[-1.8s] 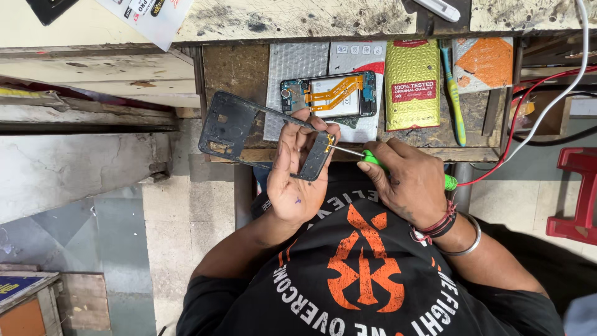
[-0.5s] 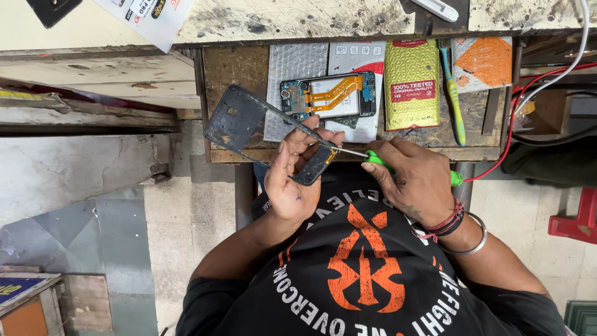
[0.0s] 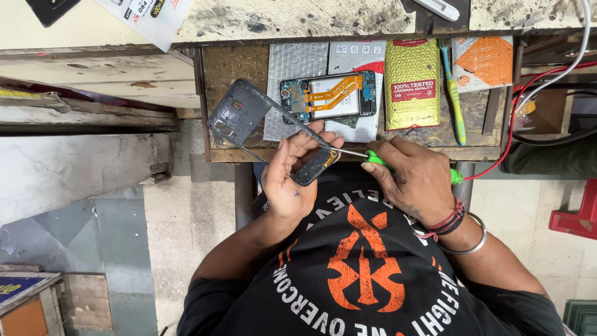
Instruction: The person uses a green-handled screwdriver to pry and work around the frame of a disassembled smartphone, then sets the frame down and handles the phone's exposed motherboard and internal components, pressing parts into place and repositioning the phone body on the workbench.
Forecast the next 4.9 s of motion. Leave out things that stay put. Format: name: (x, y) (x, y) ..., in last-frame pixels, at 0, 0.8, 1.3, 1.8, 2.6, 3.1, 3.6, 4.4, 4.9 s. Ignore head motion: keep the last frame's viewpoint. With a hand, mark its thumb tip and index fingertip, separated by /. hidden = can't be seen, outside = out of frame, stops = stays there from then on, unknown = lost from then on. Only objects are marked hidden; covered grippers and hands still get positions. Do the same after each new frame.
green-handled corded screwdriver tool: (399, 164) (402, 161) (403, 163) (403, 163) (407, 158) (407, 155) (409, 151) (390, 136) (406, 125)
dark grey phone frame: (272, 133) (284, 133) (280, 129) (287, 130) (303, 139) (311, 144) (320, 152) (277, 132) (292, 123)
left hand: (280, 143)/(317, 127) (294, 147)/(328, 147) (326, 168)/(329, 152) (330, 176)/(334, 136) (343, 184)/(338, 124) (338, 191)/(340, 135) (345, 201)/(347, 132) (315, 149)/(315, 110) unknown
right hand: (362, 165)/(372, 149) (367, 162)/(375, 143) (369, 167)/(376, 146) (369, 168)/(377, 147) (375, 164)/(382, 142) (375, 158)/(384, 138) (378, 154)/(386, 135) (362, 139)/(371, 122) (372, 128)/(380, 110)

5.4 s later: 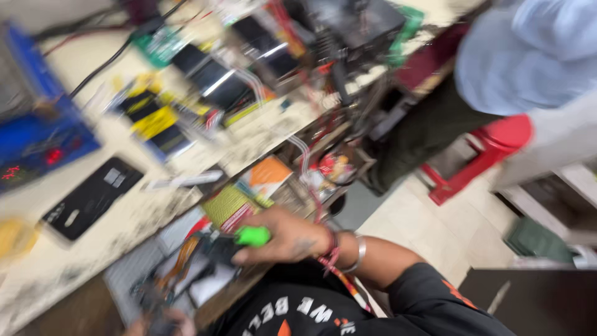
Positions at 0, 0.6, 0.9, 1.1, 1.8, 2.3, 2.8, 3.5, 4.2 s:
green-handled corded screwdriver tool: (252, 237) (267, 262) (268, 259) (269, 263) (281, 262) (276, 261) stops
dark grey phone frame: (182, 285) (191, 276) (175, 297) (184, 302) (188, 316) (194, 318) (196, 320) (198, 325) (200, 326)
left hand: (181, 313)/(175, 313) (152, 289)/(164, 246) (136, 303)/(165, 260) (156, 299)/(178, 262) (221, 324)/(207, 282) (226, 328)/(211, 289) (229, 331)/(212, 291) outside/(203, 291) outside/(204, 294)
right hand: (240, 264)/(240, 250) (260, 281)/(264, 272) (262, 269)/(264, 258) (260, 275)/(261, 260) (267, 284)/(271, 263) (261, 284)/(259, 262) (261, 287)/(264, 266) (258, 290)/(257, 267) (257, 289)/(256, 266)

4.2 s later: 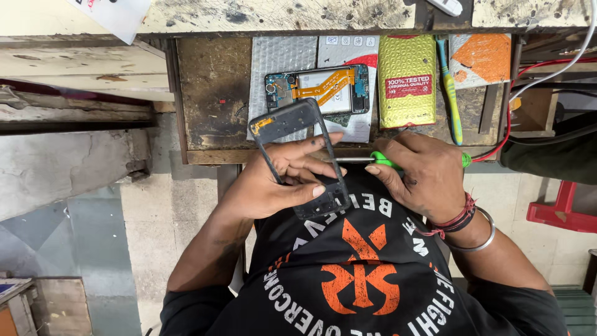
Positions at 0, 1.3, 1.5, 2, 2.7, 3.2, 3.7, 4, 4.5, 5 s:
green-handled corded screwdriver tool: (398, 160) (398, 157) (398, 156) (397, 152) (394, 149) (395, 146) (397, 145) (397, 142) (406, 140) (418, 135)
dark grey phone frame: (300, 160) (305, 168) (305, 168) (305, 170) (309, 171) (312, 170) (312, 173) stops
left hand: (317, 190)/(324, 138) (321, 196)/(327, 132) (321, 196)/(327, 134) (321, 197)/(333, 135) (323, 198)/(330, 140) (327, 199)/(327, 126) (327, 201)/(327, 130) (327, 200)/(328, 130) (325, 199)/(330, 135) (316, 204)/(323, 134)
right hand: (366, 170)/(378, 149) (364, 165)/(379, 145) (363, 164)/(378, 143) (364, 159)/(377, 139) (362, 152)/(374, 134) (363, 147)/(375, 130) (364, 145)/(376, 128) (365, 142)/(378, 126) (371, 138)/(385, 120) (378, 138)/(395, 118)

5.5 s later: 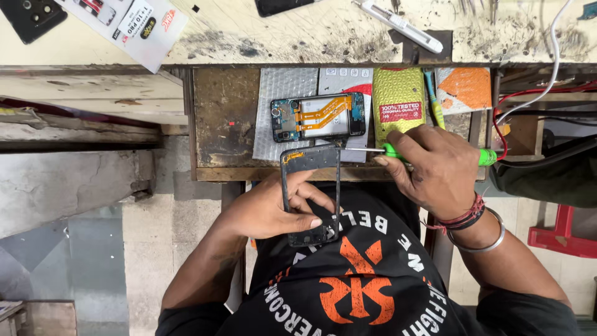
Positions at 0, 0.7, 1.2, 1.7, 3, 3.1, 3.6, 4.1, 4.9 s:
green-handled corded screwdriver tool: (415, 153) (413, 150) (389, 150) (389, 153) (416, 159) (416, 158) (420, 153) (411, 160) (411, 162)
dark grey phone frame: (311, 195) (315, 193) (330, 190) stops
left hand: (315, 221)/(325, 158) (320, 220)/(331, 156) (330, 219)/(341, 170) (343, 154)/(353, 133) (345, 152)/(356, 135) (344, 152)/(356, 136) (352, 156)/(363, 139) (350, 156)/(361, 136) (349, 153)/(359, 134)
right hand: (376, 157)/(392, 138) (372, 158)/(386, 141) (368, 165)/(372, 140) (361, 162)/(364, 138) (383, 158)/(395, 137) (382, 158)/(395, 137) (392, 151)/(403, 132) (377, 163)/(389, 141) (381, 160)/(392, 139)

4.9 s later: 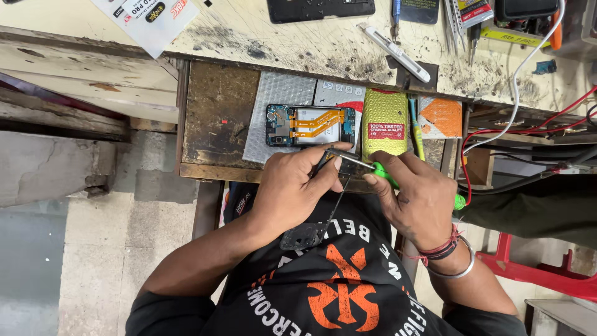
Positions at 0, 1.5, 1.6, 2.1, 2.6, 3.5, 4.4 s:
green-handled corded screwdriver tool: (394, 177) (392, 174) (392, 174) (391, 173) (393, 174) (422, 183) (447, 185)
dark grey phone frame: (321, 200) (320, 199) (320, 199) (321, 198) (321, 199) (350, 183) (311, 184)
left hand: (339, 163)/(349, 146) (337, 160)/(351, 153) (337, 160)/(351, 152) (338, 159)/(351, 153) (337, 163)/(352, 154) (311, 199)/(319, 177) (275, 177)/(282, 157)
right hand: (366, 173)/(377, 155) (362, 172)/(373, 154) (362, 172)/(373, 154) (362, 171)/(373, 152) (368, 166)/(377, 150) (398, 180)/(404, 171) (435, 178)/(438, 158)

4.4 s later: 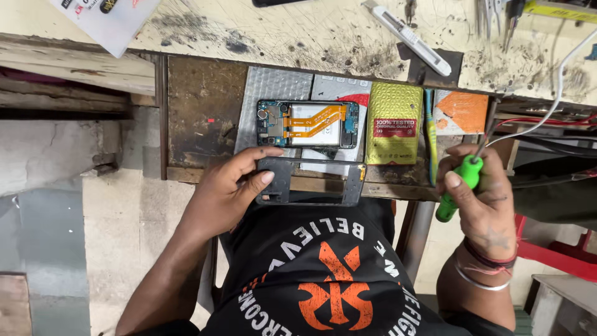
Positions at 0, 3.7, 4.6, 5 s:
green-handled corded screwdriver tool: (461, 186) outside hidden hidden
dark grey phone frame: (310, 182) (272, 157) (324, 183) (372, 146)
left hand: (271, 175)/(279, 152) (229, 137)/(233, 123) (274, 164)/(279, 144) (281, 121)/(263, 106)
right hand: (447, 177)/(453, 153) outside (356, 211)/(356, 155) (369, 174)/(392, 128)

